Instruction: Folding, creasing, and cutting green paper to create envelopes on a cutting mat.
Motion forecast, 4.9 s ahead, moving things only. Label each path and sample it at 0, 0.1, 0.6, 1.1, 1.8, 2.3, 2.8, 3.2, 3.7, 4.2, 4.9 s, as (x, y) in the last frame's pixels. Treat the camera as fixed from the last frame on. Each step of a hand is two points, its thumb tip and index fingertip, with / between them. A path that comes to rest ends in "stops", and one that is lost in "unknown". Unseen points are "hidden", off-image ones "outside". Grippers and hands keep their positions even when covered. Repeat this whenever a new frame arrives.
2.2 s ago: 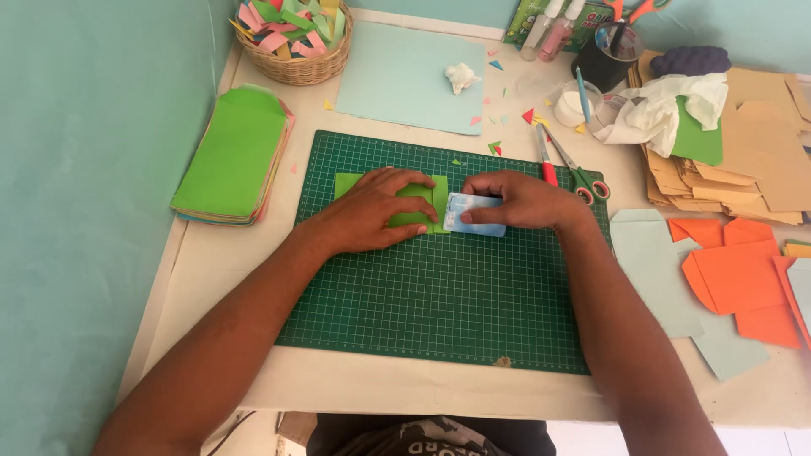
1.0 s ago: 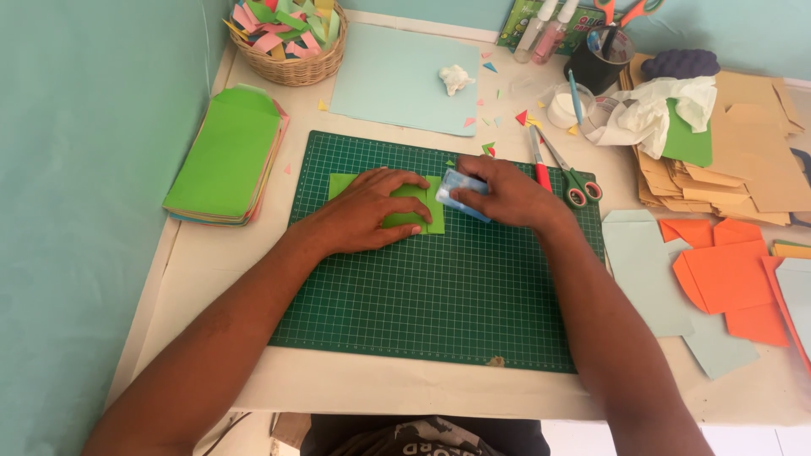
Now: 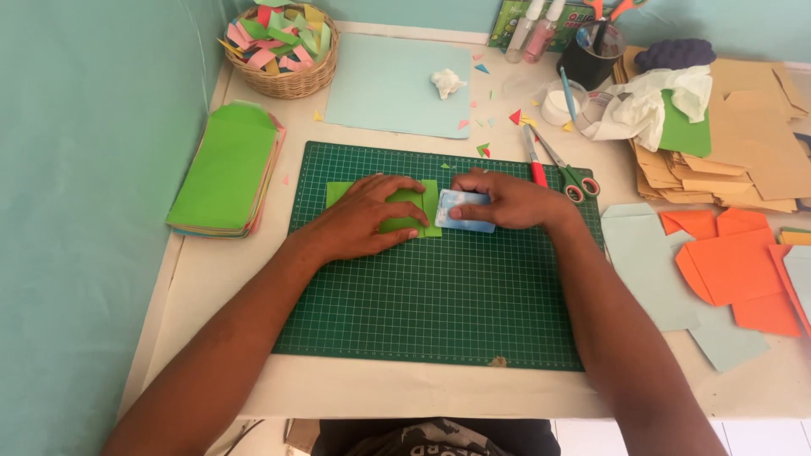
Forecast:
green paper envelope: (384, 208) (383, 207) (383, 209) (383, 207) (383, 208) (382, 232) (385, 240) (386, 238) (390, 240) (405, 243) (418, 242)
light blue plastic card: (465, 212) (465, 214) (464, 209) (460, 167) (455, 157) (453, 151) stops
green-handled scissors: (566, 171) (566, 171) (566, 171) (566, 171) (566, 171) (566, 171) (566, 171) (566, 171) (565, 167) (564, 169) (458, 210)
left hand: (415, 235)/(424, 224) (415, 235)/(424, 223) (416, 234)/(424, 223) (417, 235)/(424, 222) (406, 228)/(420, 222) (407, 224)/(413, 209) (395, 211)/(399, 179) (398, 202)/(399, 180) (392, 207)/(405, 183) (395, 179)/(400, 188) (403, 183)/(405, 176)
right hand: (454, 213)/(454, 210) (451, 218)/(451, 214) (451, 214)/(453, 207) (449, 166)/(459, 158) (458, 159)/(468, 134) (457, 162)/(455, 152) (468, 160)/(463, 152) (575, 181)/(561, 168) (571, 200)/(579, 172) (582, 182)/(578, 176) (478, 231)/(494, 242)

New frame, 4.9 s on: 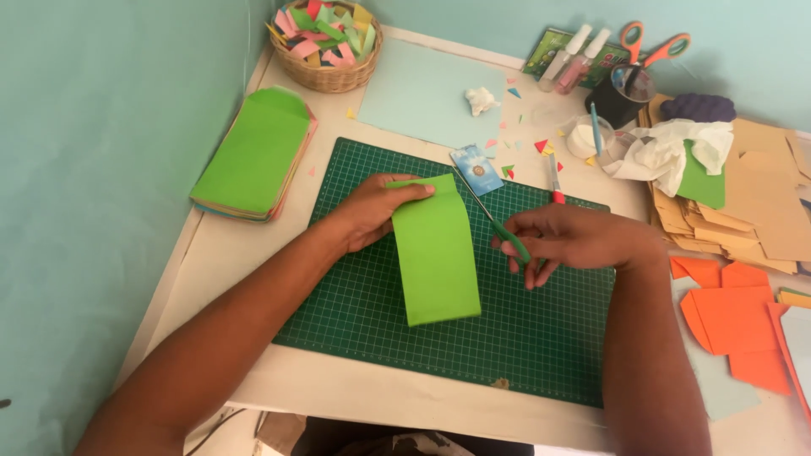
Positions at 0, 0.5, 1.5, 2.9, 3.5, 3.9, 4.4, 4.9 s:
green paper envelope: (436, 251) (442, 268) (442, 267) (410, 268) (443, 169) (473, 158) (423, 166) (385, 119)
green-handled scissors: (497, 225) (487, 229) (486, 226) (475, 208) (522, 163) (509, 177) (491, 194) (474, 211)
left hand: (432, 191)/(431, 184) (441, 202)/(445, 210) (436, 202)/(443, 204) (448, 229)/(446, 193) (396, 149)/(384, 131) (428, 176)/(429, 133) (458, 208)/(453, 169) (437, 175)/(427, 158)
right hand: (504, 249)/(517, 261) (514, 252)/(511, 276) (498, 251)/(495, 269) (459, 245)/(474, 210) (500, 189)/(498, 165) (495, 179)/(494, 159) (455, 206)/(454, 174) (487, 225)/(481, 206)

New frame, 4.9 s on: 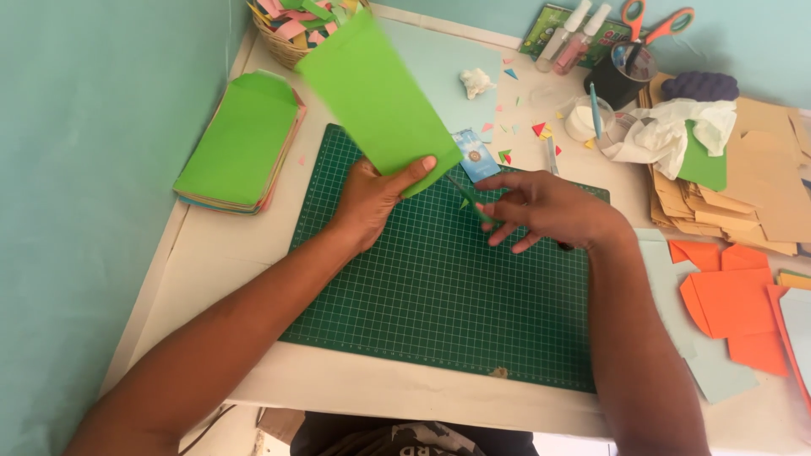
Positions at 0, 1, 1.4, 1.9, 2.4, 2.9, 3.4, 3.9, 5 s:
green paper envelope: (378, 104) (380, 126) (384, 138) (382, 138) (381, 139) (371, 134) (369, 135) (383, 137) (424, 195)
green-handled scissors: (471, 199) (460, 206) (453, 197) (453, 197) (448, 198) (495, 168) (586, 170) (573, 169) (578, 174)
left hand: (433, 161)/(422, 144) (438, 163)/(424, 150) (437, 163)/(421, 148) (437, 163)/(421, 151) (438, 163)/(421, 149) (417, 152)/(404, 144) (408, 151)/(408, 140) (410, 158)/(416, 161) (435, 216)/(452, 193)
right hand: (484, 212)/(478, 193) (459, 228)/(448, 227) (448, 219)/(437, 215) (446, 219)/(437, 217) (444, 221)/(436, 216) (491, 191)/(495, 170) (605, 191)/(597, 186) (579, 195)/(589, 199) (484, 187)/(481, 187)

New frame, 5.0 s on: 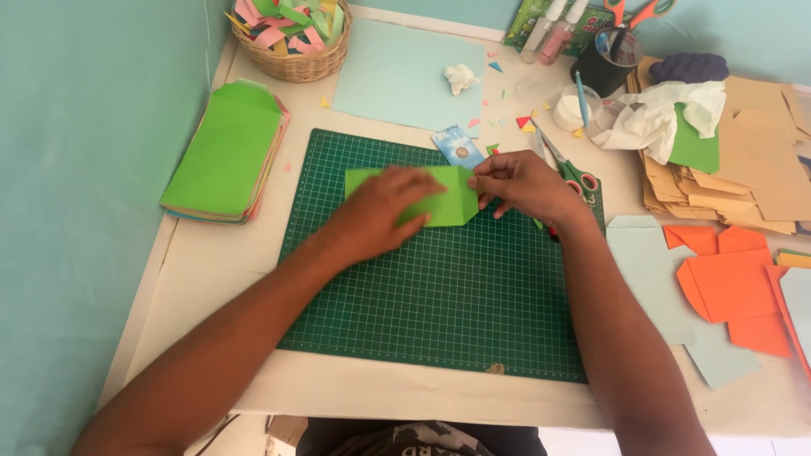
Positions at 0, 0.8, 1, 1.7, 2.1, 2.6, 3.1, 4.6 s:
green paper envelope: (412, 195) (391, 196) stops
light blue plastic card: (459, 148) (462, 148) (466, 147) (477, 158) (460, 182) (471, 164) (464, 171) (468, 208)
left hand: (424, 216)/(439, 192) (403, 221)/(445, 204) (402, 219)/(437, 204) (431, 243)/(448, 223) (433, 244)/(448, 224) (431, 247)/(446, 225) (431, 246)/(444, 224) (423, 235)/(427, 223)
right hand: (472, 184)/(470, 184) (463, 173)/(486, 149) (465, 173)/(489, 152) (479, 174)/(484, 168) (467, 196)/(465, 178) (473, 171)/(472, 158) (462, 181)/(469, 163) (469, 215)/(459, 198)

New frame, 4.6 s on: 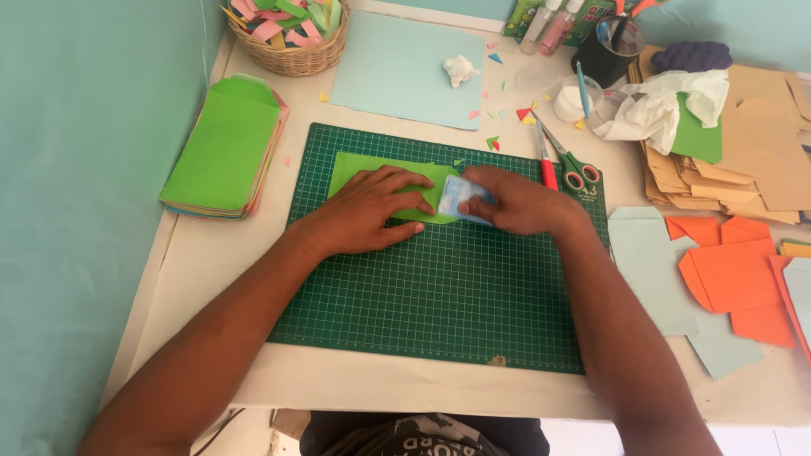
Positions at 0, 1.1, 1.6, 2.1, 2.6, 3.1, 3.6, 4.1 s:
light blue plastic card: (468, 200) (468, 185) (472, 156) (468, 192) (467, 161) (475, 202) (473, 210) (468, 202)
right hand: (469, 208)/(459, 190) (469, 196)/(468, 182) (467, 163)/(478, 155) (465, 199)/(473, 189) (460, 170)/(473, 154) (468, 208)/(477, 199) (464, 219)/(472, 209) (462, 209)/(471, 198)

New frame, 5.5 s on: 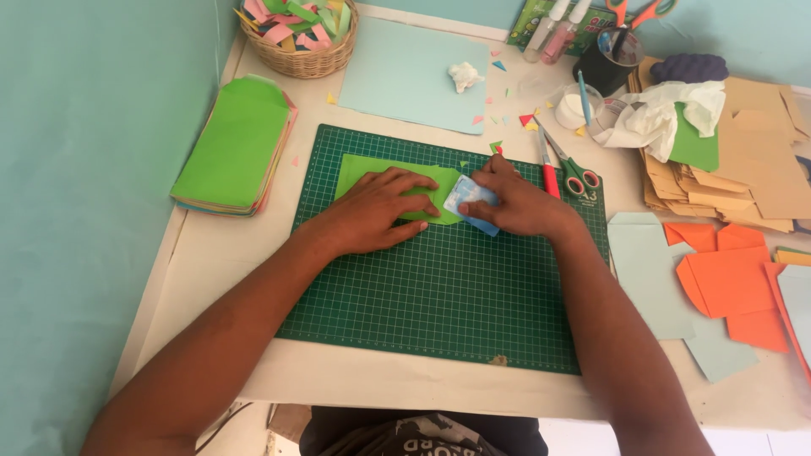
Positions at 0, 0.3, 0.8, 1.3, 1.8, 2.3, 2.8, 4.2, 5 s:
light blue plastic card: (474, 205) (473, 182) (479, 168) (482, 210) (475, 205) (475, 164) (483, 211) (481, 170) (478, 210)
left hand: (427, 225)/(429, 218) (414, 211)/(426, 205) (404, 207)/(434, 203) stops
right hand: (463, 210)/(472, 200) (463, 182)/(475, 173) (468, 165)/(487, 161) (468, 220)/(474, 211) (464, 213)/(474, 203) (464, 167)/(479, 163) (470, 218)/(477, 214) (470, 165)/(483, 162) (464, 217)/(471, 211)

